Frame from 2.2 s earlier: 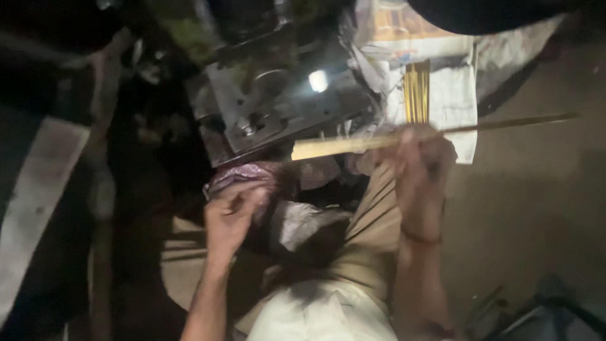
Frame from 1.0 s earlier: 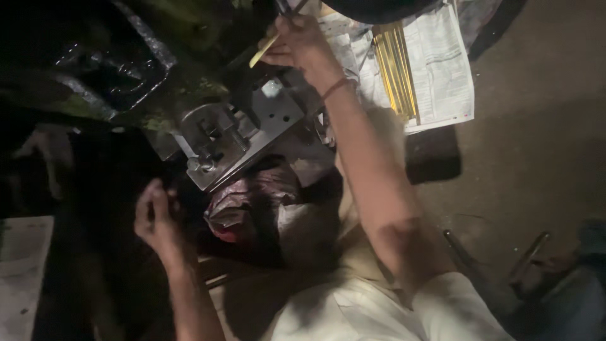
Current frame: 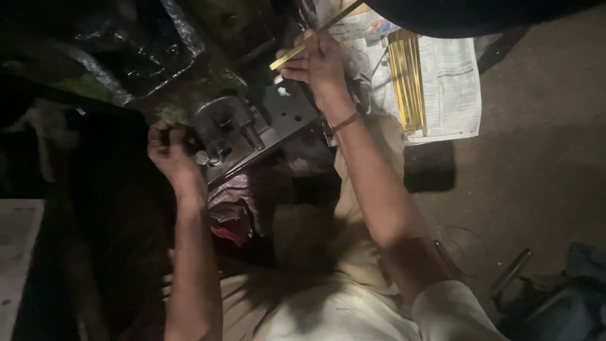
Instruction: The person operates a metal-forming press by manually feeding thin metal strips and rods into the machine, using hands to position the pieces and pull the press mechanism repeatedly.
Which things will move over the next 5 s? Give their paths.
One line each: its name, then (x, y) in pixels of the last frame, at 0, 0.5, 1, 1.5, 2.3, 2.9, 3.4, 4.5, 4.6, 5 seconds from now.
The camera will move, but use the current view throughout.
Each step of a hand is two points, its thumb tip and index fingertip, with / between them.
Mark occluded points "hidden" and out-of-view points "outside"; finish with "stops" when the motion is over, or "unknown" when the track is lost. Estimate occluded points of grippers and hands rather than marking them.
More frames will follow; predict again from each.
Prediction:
thin brass strip: (292, 54) (293, 55) (286, 57) (294, 49) (299, 46) (291, 50) (290, 50) (276, 55) (265, 61) (285, 46)
left hand: (180, 127)/(174, 123) (183, 127)/(175, 123) (180, 126)/(176, 119) (176, 124)/(171, 114) (170, 130)/(165, 120) (169, 134)/(166, 123) (178, 132)/(174, 122) (184, 133)/(179, 120) stops
right hand: (308, 28)/(299, 42) (308, 31)/(299, 42) (309, 28)/(297, 39) (307, 31)/(308, 31) (307, 31)/(300, 39) (285, 72)/(286, 54) (279, 65)/(284, 44) (266, 52)/(259, 51) (253, 67)/(250, 62) (284, 30)/(265, 33)

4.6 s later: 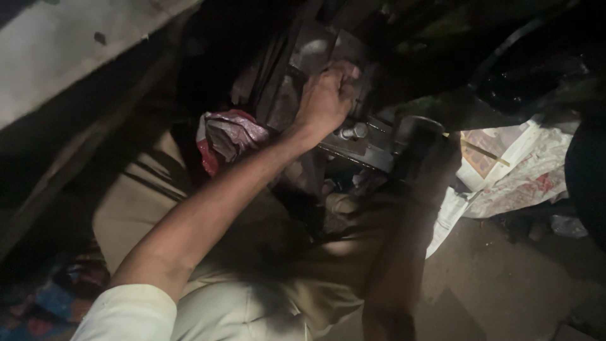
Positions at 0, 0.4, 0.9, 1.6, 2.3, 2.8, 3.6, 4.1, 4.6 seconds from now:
thin brass strip: (446, 135) (448, 137) (443, 141) (444, 140) (443, 138) (412, 134) (407, 134) (402, 143) (402, 149)
left hand: (346, 88)/(353, 76) (345, 89)/(352, 78) (345, 90)/(353, 82) (353, 86)/(352, 81) (363, 92)/(363, 96) (341, 92)/(342, 93) (336, 86)/(336, 83) (331, 94)/(329, 96) (335, 99)/(333, 103)
right hand: (438, 129)/(431, 119) (464, 133)/(450, 115) (432, 135)/(440, 127) (426, 135)/(431, 128) (465, 145)/(453, 138) (431, 149)/(432, 141) (427, 144)/(419, 138) (427, 152)/(414, 145) (426, 165)/(415, 156)

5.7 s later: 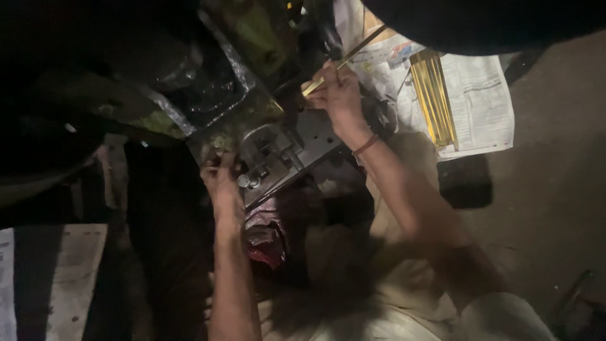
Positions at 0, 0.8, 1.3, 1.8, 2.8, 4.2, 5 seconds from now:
left hand: (230, 152)/(213, 151) (227, 148)/(225, 152) (232, 149)/(216, 150) (229, 159)/(208, 165) (223, 144)/(230, 149) (224, 146)/(220, 159) (224, 155)/(225, 156)

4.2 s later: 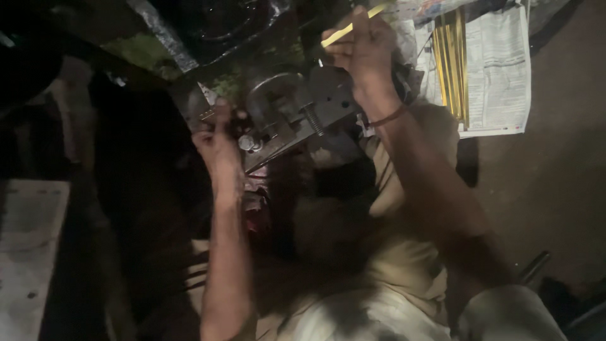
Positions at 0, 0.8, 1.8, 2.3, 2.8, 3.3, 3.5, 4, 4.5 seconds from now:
thin brass strip: (328, 42) (320, 51) (316, 39) (326, 37) (323, 38) (319, 43) stops
left hand: (223, 104)/(215, 120) (221, 115)/(223, 116) (214, 111)/(192, 115) (218, 101)/(219, 112) (216, 111)/(198, 117) (221, 111)/(199, 115) (220, 112)/(201, 115) (218, 104)/(227, 111) (217, 104)/(226, 107)
right hand: (359, 9)/(345, 25) (353, 18)/(341, 33) (350, 9)/(336, 19) (351, 10)/(347, 24) (362, 7)/(345, 18) (355, 15)/(345, 20) (353, 17)/(334, 24) (352, 25)/(335, 26) (363, 14)/(349, 16)

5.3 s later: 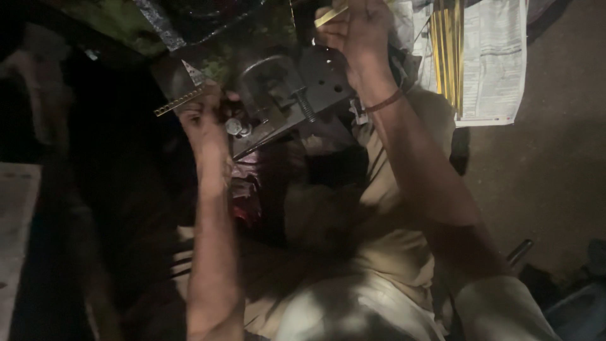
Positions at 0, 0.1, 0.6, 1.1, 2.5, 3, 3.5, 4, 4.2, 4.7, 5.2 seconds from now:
thin brass strip: (319, 23) (318, 20) (318, 18) (316, 19) (222, 85) (199, 86) (192, 90) (191, 94) (192, 96) (199, 93) (191, 99)
left hand: (211, 80)/(217, 84) (211, 78)/(222, 91) (206, 81)/(224, 96) (201, 85)/(209, 90) (205, 86)/(227, 103) (207, 77)/(226, 86) (203, 77)/(213, 85) (199, 81)/(213, 91) (200, 85)/(215, 93) (206, 85)/(224, 94) (199, 87)/(207, 93)
right hand: outside/(335, 5) outside/(337, 2) outside outside (356, 2)/(346, 5) outside outside/(337, 4) outside/(345, 0) (348, 9)/outside (350, 12)/(338, 9) (344, 17)/(341, 10)

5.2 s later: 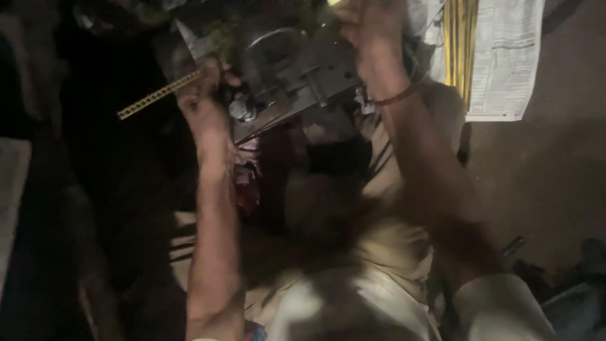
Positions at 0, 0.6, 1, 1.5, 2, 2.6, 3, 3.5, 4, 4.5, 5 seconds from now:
thin brass strip: (200, 73) (195, 70) (204, 60) (201, 62) (195, 67) (194, 73) (199, 70) (199, 74) (196, 67) (202, 61) (198, 69)
left hand: (210, 60)/(218, 68) (208, 60)/(214, 65) (217, 51)/(231, 63) (211, 53)/(235, 69) (206, 55)/(223, 75) (205, 62)/(209, 78) (212, 60)/(230, 74) (210, 64)/(231, 75) (206, 58)/(214, 69) (219, 52)/(230, 61) (209, 58)/(231, 68)
right hand: outside outside (361, 6)/outside outside outside/(352, 4) outside/(344, 11) outside (350, 9)/outside outside outside outside/(349, 3)

